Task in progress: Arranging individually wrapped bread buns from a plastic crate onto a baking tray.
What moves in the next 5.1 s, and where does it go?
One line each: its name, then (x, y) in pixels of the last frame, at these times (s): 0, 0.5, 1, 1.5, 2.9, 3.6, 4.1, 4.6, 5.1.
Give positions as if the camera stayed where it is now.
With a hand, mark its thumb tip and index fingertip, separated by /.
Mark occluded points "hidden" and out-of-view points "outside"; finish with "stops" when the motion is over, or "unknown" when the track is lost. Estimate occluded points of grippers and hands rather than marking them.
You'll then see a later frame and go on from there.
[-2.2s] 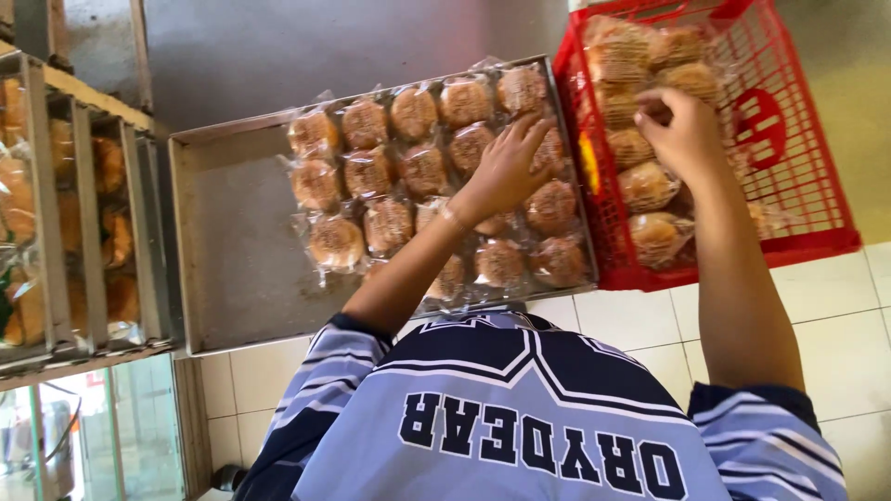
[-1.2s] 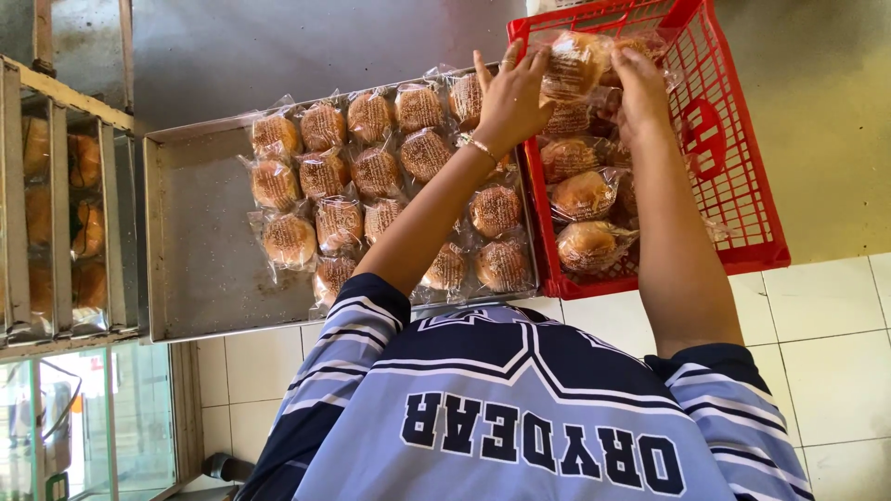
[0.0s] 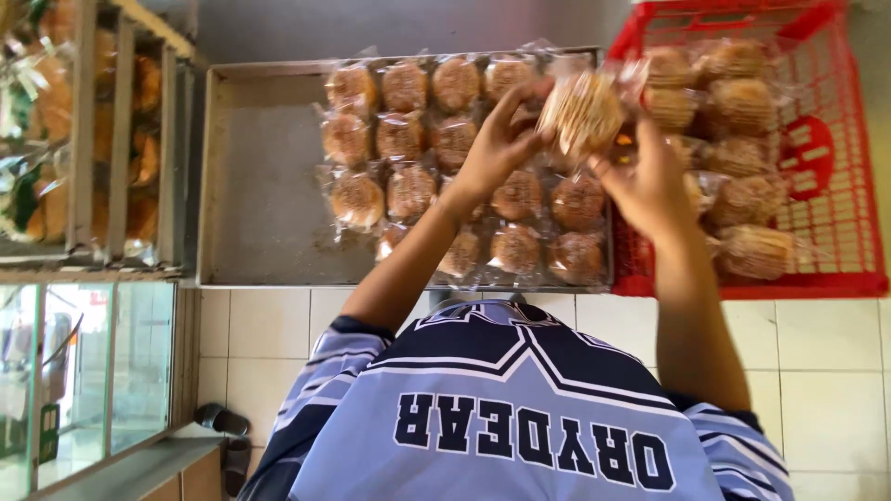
plastic-wrapped bread bun: (582, 113) (379, 227) (359, 248) stops
plastic-wrapped bread bun: (756, 252) (756, 252) (756, 252) (756, 252) (756, 252) (756, 252) (756, 252) (753, 265) (833, 224)
left hand: (556, 137)/(548, 89) (386, 244)/(354, 211) (372, 265)/(347, 237) (362, 264)/(340, 233) (394, 135)/(384, 120) (497, 160)/(496, 122) (709, 260)/(719, 241) (698, 271)/(701, 249) (755, 236)/(796, 204)
right hand: (590, 156)/(610, 97) (417, 252)/(404, 208) (402, 268)/(378, 231) (402, 271)/(389, 241) (413, 266)/(410, 243) (644, 235)/(642, 217) (789, 255)/(792, 238) (767, 272)/(753, 254) (835, 242)/(841, 222)

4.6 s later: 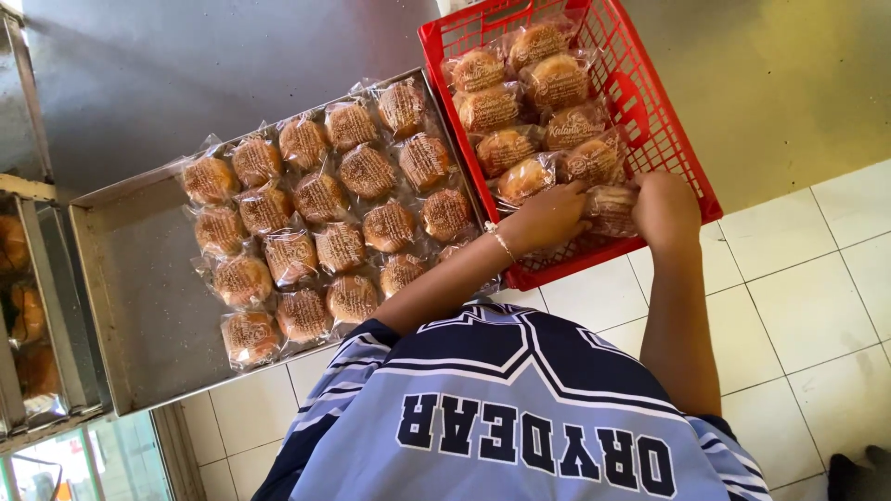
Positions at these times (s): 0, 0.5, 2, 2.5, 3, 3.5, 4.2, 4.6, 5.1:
plastic-wrapped bread bun: (613, 209) (627, 162) (230, 318) (243, 329) (226, 333) (212, 336) stops
plastic-wrapped bread bun: hidden hidden hidden hidden hidden hidden (558, 209) (559, 204) (572, 159)
left hand: (584, 227)/(582, 205) (602, 184)/(619, 144) (248, 322)/(225, 313) (259, 335)/(232, 320) (263, 334)/(245, 314) (450, 230)/(448, 171) (551, 194)/(530, 202) (525, 188)/(530, 193) (546, 145)/(545, 145)
right hand: (648, 203)/(632, 191) (666, 165)/(661, 147) (295, 332)/(272, 311) (306, 346)/(294, 328) (306, 328)/(301, 322) (489, 205)/(480, 179) (593, 190)/(578, 169) (595, 196)/(586, 181) (608, 152)/(608, 149)

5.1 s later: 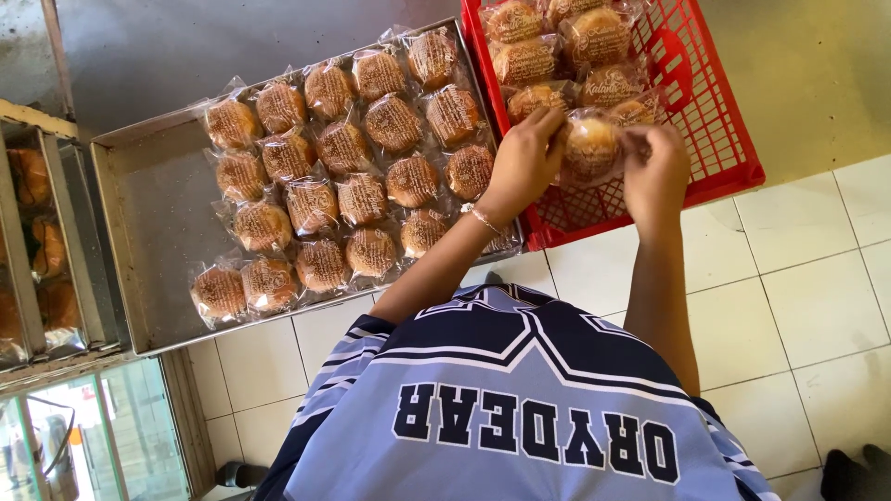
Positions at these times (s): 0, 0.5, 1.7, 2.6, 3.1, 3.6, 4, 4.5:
plastic-wrapped bread bun: (590, 146) (604, 141) (385, 177) (194, 236) (220, 240) (208, 248) stops
left hand: (565, 130)/(564, 130) (556, 110)/(559, 106) (347, 174)/(358, 159) (184, 247)/(152, 232) (216, 250)/(209, 231) (205, 226)/(202, 211) (236, 208)/(241, 205) (291, 150)/(300, 140)
right hand: (628, 141)/(629, 138) (658, 119)/(660, 127) (397, 228)/(408, 217) (242, 269)/(195, 242) (267, 275)/(239, 248) (308, 262)/(297, 246) (475, 240)/(464, 217) (621, 160)/(615, 133)

